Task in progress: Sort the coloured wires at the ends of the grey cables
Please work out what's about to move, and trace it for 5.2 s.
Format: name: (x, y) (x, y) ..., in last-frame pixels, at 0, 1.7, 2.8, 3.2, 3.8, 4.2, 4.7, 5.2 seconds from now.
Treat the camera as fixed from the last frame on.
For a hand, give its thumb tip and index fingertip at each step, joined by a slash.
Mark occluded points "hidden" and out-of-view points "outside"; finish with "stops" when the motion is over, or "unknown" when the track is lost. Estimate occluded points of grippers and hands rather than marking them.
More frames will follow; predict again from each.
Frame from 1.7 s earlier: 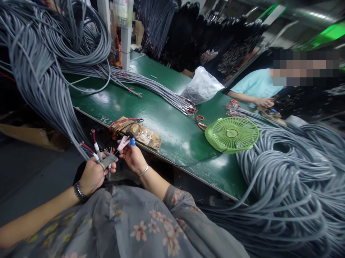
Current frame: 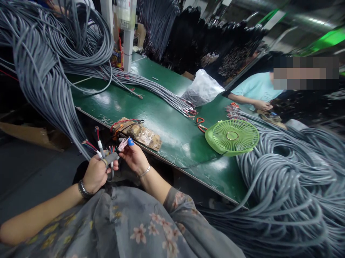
grey cables with coloured wire ends: (102, 154) (113, 180) (103, 170) (98, 165) (101, 164) (101, 163) (104, 166) (104, 166)
right hand: (124, 136)/(122, 144) (128, 170)/(125, 170) (109, 164)/(119, 165) (113, 164)/(120, 165) (112, 158)/(119, 161) (120, 149)/(123, 156) (107, 163)/(115, 163) (111, 156)/(116, 159)

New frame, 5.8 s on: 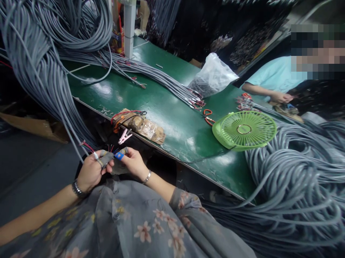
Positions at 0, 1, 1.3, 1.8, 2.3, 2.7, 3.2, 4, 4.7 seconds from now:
grey cables with coloured wire ends: (98, 157) (100, 159) (99, 158) (93, 154) (100, 149) (103, 145) (102, 149) (102, 149) (99, 152)
left hand: (115, 157)/(111, 160) (119, 159)/(112, 166) (118, 158)/(111, 164) (111, 155)/(106, 158) (115, 155)/(110, 158) (117, 152)/(114, 154) (120, 155)/(113, 157) (120, 151)/(114, 154) (121, 153)/(113, 158)
right hand: (110, 154)/(120, 157) (110, 153)/(118, 155) (110, 152)/(119, 155) (118, 149)/(126, 153) (126, 130)/(120, 141) (128, 124)/(118, 134) (131, 124)/(120, 136) (126, 125)/(121, 133) (129, 128)/(122, 138)

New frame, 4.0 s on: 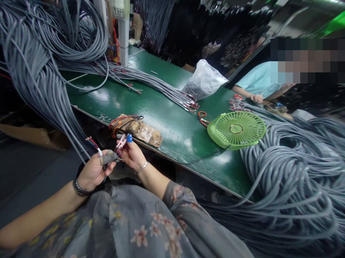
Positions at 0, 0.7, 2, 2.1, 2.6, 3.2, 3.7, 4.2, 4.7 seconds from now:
grey cables with coloured wire ends: (101, 154) (98, 157) (102, 157) (102, 157) (96, 157) (98, 157) (108, 167) (102, 161) (103, 156)
left hand: (119, 156)/(113, 159) (120, 157)/(112, 163) (121, 156)/(114, 162) (121, 156)/(113, 162) (115, 155)/(110, 157) (118, 156)/(111, 159) (123, 170)/(118, 176) (121, 162)/(114, 167) (121, 155)/(116, 158)
right hand: (124, 130)/(119, 138) (127, 133)/(121, 143) (125, 133)/(120, 138) (126, 132)/(119, 139) (126, 134)/(123, 143) (128, 131)/(119, 143) (114, 161)/(120, 161) (127, 136)/(122, 149) (124, 130)/(119, 139)

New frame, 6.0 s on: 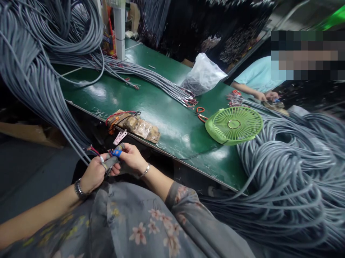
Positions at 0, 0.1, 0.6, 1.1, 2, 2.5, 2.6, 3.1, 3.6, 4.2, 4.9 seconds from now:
grey cables with coloured wire ends: (102, 159) (102, 159) (94, 157) (94, 156) (92, 157) (92, 157) (92, 157) (92, 158) (93, 158) (91, 158) (99, 161)
left hand: (120, 158)/(114, 163) (120, 159)/(113, 164) (113, 156)/(108, 158) (113, 156)/(106, 158) (111, 154)/(106, 159) (110, 157)/(106, 161) (111, 157)/(107, 161) (112, 160)/(108, 164) (112, 158)/(106, 162) (109, 157)/(104, 160) (116, 163)/(111, 167)
right hand: (111, 152)/(118, 154) (107, 153)/(116, 153) (106, 149)/(115, 152) (105, 149)/(114, 152) (105, 150)/(113, 151) (105, 152)/(112, 153) (104, 153)/(112, 153) (106, 152)/(112, 154) (111, 145)/(114, 152) (107, 157)/(116, 157) (103, 151)/(114, 153)

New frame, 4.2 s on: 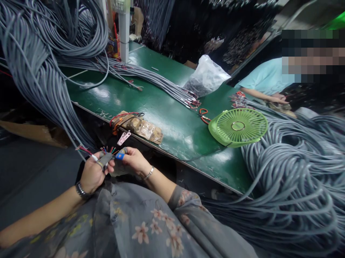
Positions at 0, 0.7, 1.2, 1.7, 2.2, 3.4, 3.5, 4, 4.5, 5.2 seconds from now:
grey cables with coloured wire ends: (96, 158) (104, 160) (99, 153) (102, 157) (102, 157) (101, 151) (100, 154) (100, 150) (101, 157) (104, 159)
left hand: (113, 157)/(109, 159) (120, 163)/(115, 167) (119, 155)/(114, 159) (120, 157)/(114, 162) (118, 157)/(113, 162) (119, 153)/(115, 157) (119, 155)/(115, 158) (117, 151)/(113, 153) (121, 156)/(115, 161) (122, 159)/(116, 164)
right hand: (111, 157)/(119, 157) (108, 150)/(118, 153) (123, 130)/(120, 143) (111, 149)/(120, 147) (110, 152)/(120, 147) (128, 126)/(119, 138) (126, 127)/(120, 138) (125, 129)/(120, 136) (118, 137)/(118, 149) (118, 153)/(122, 154)

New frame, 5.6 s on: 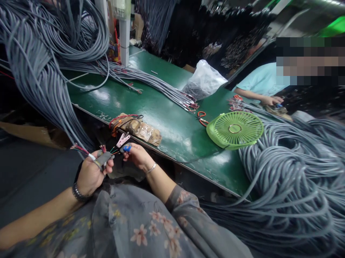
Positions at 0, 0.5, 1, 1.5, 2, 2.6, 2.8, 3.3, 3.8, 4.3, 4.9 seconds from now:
grey cables with coloured wire ends: (94, 157) (102, 152) (99, 155) (101, 152) (97, 155) (100, 154) (100, 154) (99, 154) (95, 154) (103, 156) (101, 161)
left hand: (113, 155)/(108, 158) (119, 150)/(114, 154) (118, 154)/(110, 158) (118, 151)/(112, 154) (115, 152)/(109, 156) (118, 150)/(110, 156) (117, 151)/(110, 156) (116, 151)/(109, 156) (112, 149)/(106, 153) (115, 150)/(109, 151) (113, 154)/(108, 157)
right hand: (120, 144)/(123, 150) (126, 128)/(120, 137) (126, 129)/(121, 141) (124, 130)/(120, 138) stops

